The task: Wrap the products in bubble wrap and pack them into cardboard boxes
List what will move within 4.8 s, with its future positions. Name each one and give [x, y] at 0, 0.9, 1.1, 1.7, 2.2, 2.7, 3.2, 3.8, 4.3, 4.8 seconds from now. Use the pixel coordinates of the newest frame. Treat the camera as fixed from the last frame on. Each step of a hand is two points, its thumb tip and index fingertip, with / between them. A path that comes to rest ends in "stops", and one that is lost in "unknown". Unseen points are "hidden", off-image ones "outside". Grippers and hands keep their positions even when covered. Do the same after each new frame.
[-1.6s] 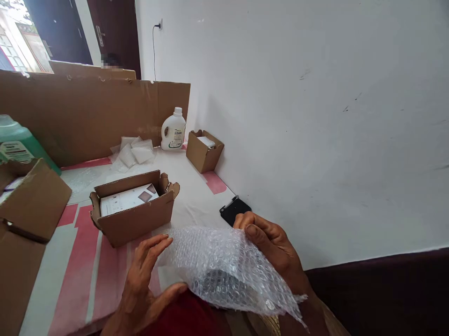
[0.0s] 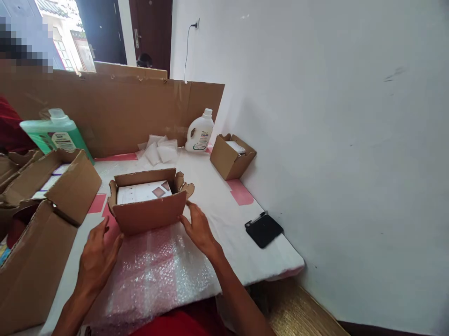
large bubble wrap sheet: [154, 275] [158, 272] [159, 268] [154, 276] [156, 290] [154, 278] [151, 276] [157, 271] [154, 269] [151, 272]
left hand: [120, 236]/[112, 221] [133, 275]/[121, 246] [127, 271]/[114, 244] [106, 324]/[108, 282] [85, 322]/[104, 302] [88, 310]/[90, 301] [92, 303]/[88, 298] [104, 290]/[101, 278] [152, 300]/[160, 276] [149, 299]/[159, 277]
right hand: [181, 215]/[182, 204] [183, 249]/[190, 224] [185, 247]/[192, 224] [206, 310]/[199, 256] [221, 291]/[205, 270] [217, 275]/[212, 277] [213, 265]/[214, 272] [209, 262]/[213, 273] [218, 259]/[216, 265] [153, 308]/[161, 259]

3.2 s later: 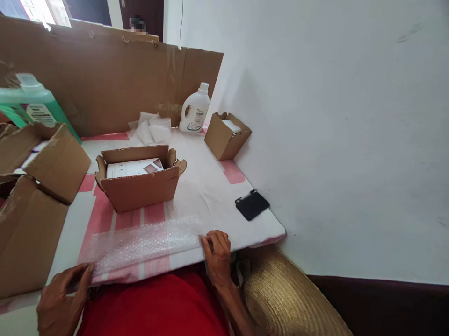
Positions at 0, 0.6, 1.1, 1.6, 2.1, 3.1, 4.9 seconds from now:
large bubble wrap sheet: [146, 247] [151, 243] [148, 241] [146, 244] [147, 245] [171, 227] [173, 228]
left hand: [89, 271]/[85, 268] [100, 260]/[96, 250] [148, 267]/[154, 246] [144, 267]/[153, 248] [147, 265]/[156, 247] [151, 273]/[157, 257] [148, 279]/[155, 272]
right hand: [204, 236]/[204, 241] [200, 233]/[204, 242] [209, 230]/[207, 235] [147, 273]/[155, 232] [189, 247]/[185, 246] [205, 193]/[210, 196] [201, 188]/[204, 186]

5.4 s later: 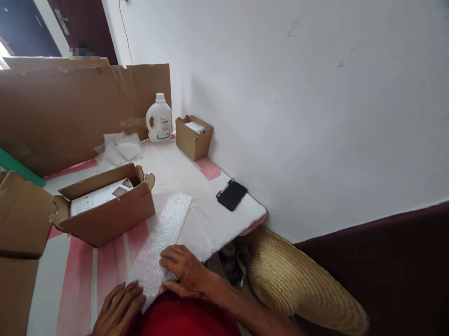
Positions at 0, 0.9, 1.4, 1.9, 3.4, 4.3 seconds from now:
large bubble wrap sheet: [160, 247] [177, 229] [176, 226] [176, 231] [180, 236] [77, 183]
left hand: [134, 315]/[144, 297] [164, 264]/[174, 252] [161, 265]/[170, 255] [156, 260]/[171, 254] [174, 257]/[186, 244] [44, 203]/[68, 187]
right hand: [161, 291]/[159, 269] [174, 246]/[179, 246] [166, 258]/[165, 236] [189, 252]/[178, 234] [184, 223]/[180, 214] [97, 174]/[113, 175]

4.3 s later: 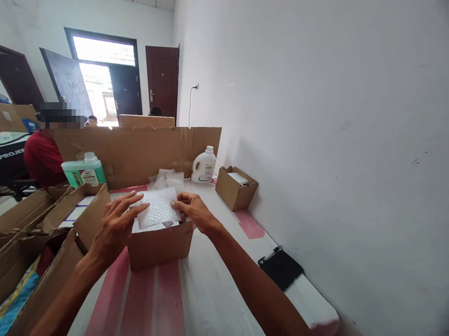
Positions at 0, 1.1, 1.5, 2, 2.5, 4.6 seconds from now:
large bubble wrap sheet: [157, 207] [162, 221] [176, 215] [216, 204] [270, 204] [269, 204]
cardboard box with white product carton: [160, 238] [160, 238] [174, 230] [214, 218] [263, 213] [264, 218]
cardboard box with snack packets: [35, 285] [35, 285] [35, 285] hidden hidden [115, 290]
left hand: [136, 216]/[150, 208] [126, 231]/[118, 218] [150, 249]/[144, 233] [199, 228]/[190, 213] [241, 205]/[244, 197] [112, 302]/[122, 298]
right hand: [170, 205]/[177, 208] [200, 216]/[197, 213] [192, 243]/[194, 231] [232, 239]/[237, 229] [265, 235]/[276, 236] [186, 269]/[183, 275]

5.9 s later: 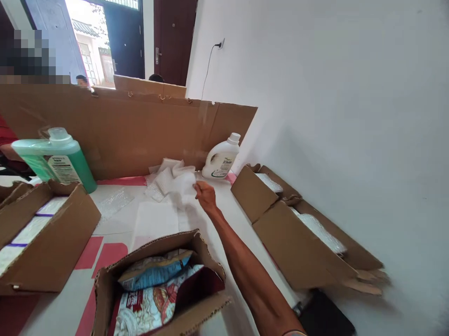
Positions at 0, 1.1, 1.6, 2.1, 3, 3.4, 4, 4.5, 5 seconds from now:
small bubble wrap sheet: [184, 185] outside outside outside outside outside outside outside outside
right hand: [195, 187]/[192, 189] outside outside outside outside outside outside/[154, 335] outside outside

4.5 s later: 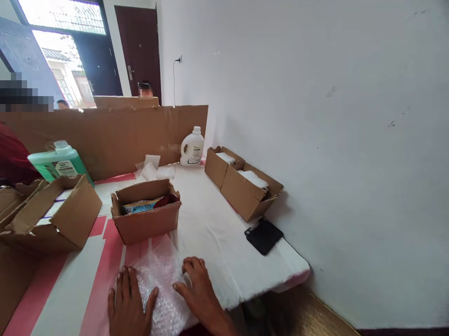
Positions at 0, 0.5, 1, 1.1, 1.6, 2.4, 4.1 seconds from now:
small bubble wrap sheet: [160, 285] [160, 287] [160, 295] [158, 299] [156, 302] [163, 298] [163, 292]
left hand: [148, 290]/[130, 271] [147, 297]/[127, 277] [135, 298]/[126, 282] [133, 298]/[126, 280] [129, 306]/[125, 299] [138, 307]/[133, 301] unknown
right hand: [179, 284]/[182, 278] [183, 278]/[185, 273] [192, 284]/[189, 269] [188, 289]/[185, 272] [182, 272]/[183, 280] [195, 294]/[192, 270] [192, 264]/[190, 266]

